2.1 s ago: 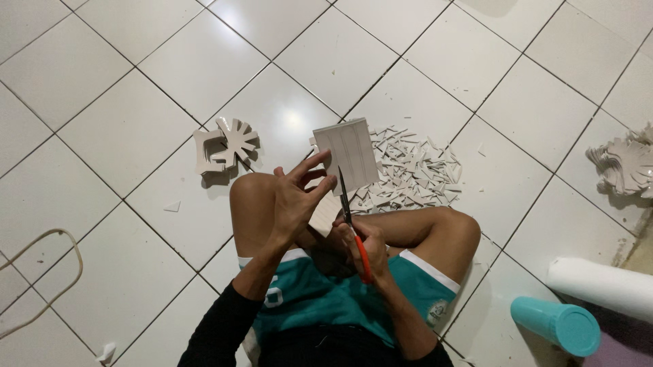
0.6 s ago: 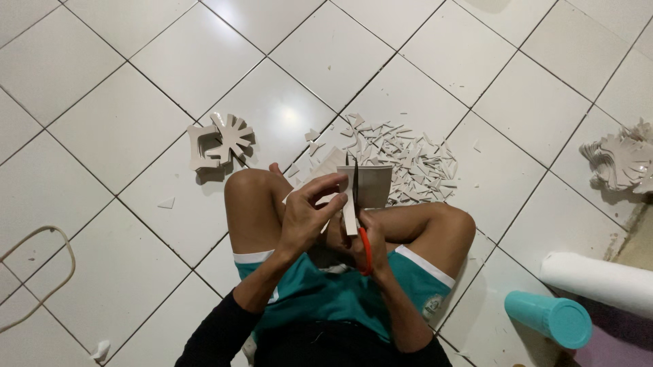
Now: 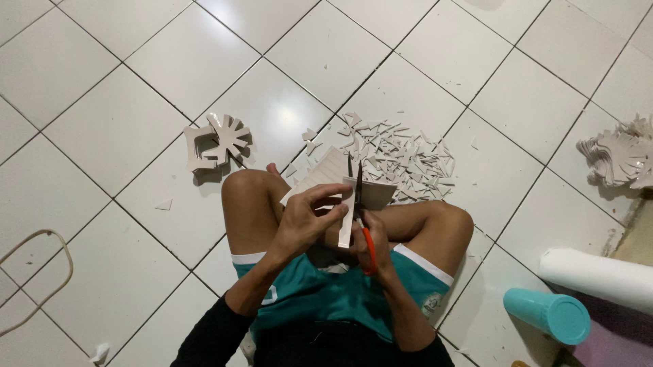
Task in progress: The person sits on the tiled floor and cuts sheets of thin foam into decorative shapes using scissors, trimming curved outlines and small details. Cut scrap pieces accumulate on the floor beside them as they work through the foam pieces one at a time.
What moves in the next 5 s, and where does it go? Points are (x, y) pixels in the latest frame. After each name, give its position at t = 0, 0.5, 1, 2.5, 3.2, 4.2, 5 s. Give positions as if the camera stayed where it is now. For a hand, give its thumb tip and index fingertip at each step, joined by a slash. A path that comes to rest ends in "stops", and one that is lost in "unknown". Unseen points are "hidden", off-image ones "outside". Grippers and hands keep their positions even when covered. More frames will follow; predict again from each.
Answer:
narrow rounded foam strip: (347, 213) (332, 218) (327, 201) (317, 171) (332, 163) (345, 185) (326, 187)
left hand: (343, 206)/(348, 186) (334, 206)/(343, 189) (325, 190)/(330, 170) (332, 188)/(319, 165) (330, 186)/(327, 162) (340, 189)/(338, 163) (315, 195)/(332, 181)
right hand: (354, 220)/(348, 215) (349, 223)/(342, 228) (350, 222)/(342, 225) (344, 216)/(342, 227) (343, 225)/(336, 227) (345, 226)/(337, 225) (353, 231)/(348, 226)

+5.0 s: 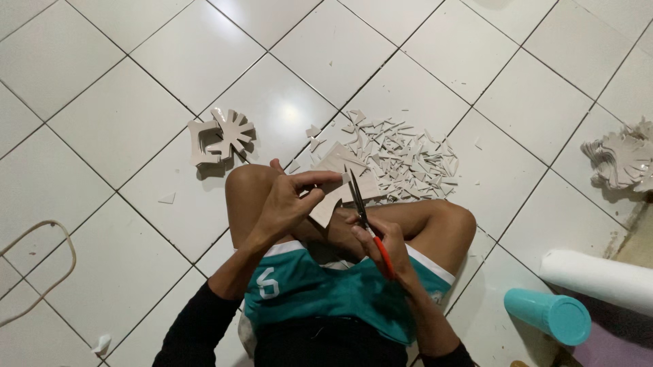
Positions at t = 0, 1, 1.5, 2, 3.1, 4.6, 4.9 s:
orange-handled scissors: (368, 225) (386, 227) (399, 231) (358, 239) (347, 222) (361, 223) (358, 222)
small grey lined foam sheet: (365, 187) (365, 187) (365, 191) (327, 159) (335, 148) (356, 172) (353, 176)
narrow rounded foam strip: (329, 183) (286, 111) stops
left hand: (318, 191)/(335, 178) (308, 133)/(279, 110) (350, 184)/(348, 172) (313, 144)/(306, 130) (323, 173)/(317, 153) (343, 183)/(339, 160) (336, 174)/(337, 159)
right hand: (355, 229)/(350, 223) (375, 223)/(369, 232) (386, 230)/(384, 232) (349, 239)/(349, 243) (340, 223)/(330, 213) (347, 219)/(348, 238) (345, 221)/(342, 231)

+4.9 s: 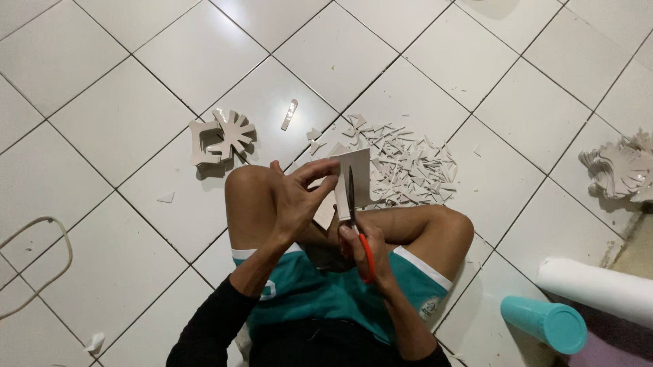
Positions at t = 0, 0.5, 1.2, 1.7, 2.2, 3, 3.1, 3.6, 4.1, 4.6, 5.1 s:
small grey lined foam sheet: (353, 180) (366, 191) (375, 201) (372, 209) hidden hidden hidden hidden hidden hidden hidden
narrow rounded foam strip: hidden hidden (347, 222) (335, 215) (325, 199) (322, 181) (322, 178) (331, 162) (340, 161) (350, 172) (353, 190)
left hand: (335, 178)/(337, 163) (347, 200)/(348, 181) (346, 209)/(353, 191) (331, 203)/(347, 190) (348, 193)/(344, 179) (343, 190)/(333, 169) (343, 190)/(333, 168) (341, 185)/(329, 166) (341, 186)/(338, 160) (347, 197)/(347, 172) (350, 192)/(347, 167)
right hand: (344, 225)/(340, 235) (355, 226)/(345, 223) (354, 224)/(353, 231) (354, 227)/(347, 222) (349, 221)/(343, 219) (351, 219)/(341, 218) (351, 219)/(341, 217) (352, 222)/(342, 223) (348, 225)/(343, 228) (353, 224)/(343, 223) (352, 226)/(345, 220)

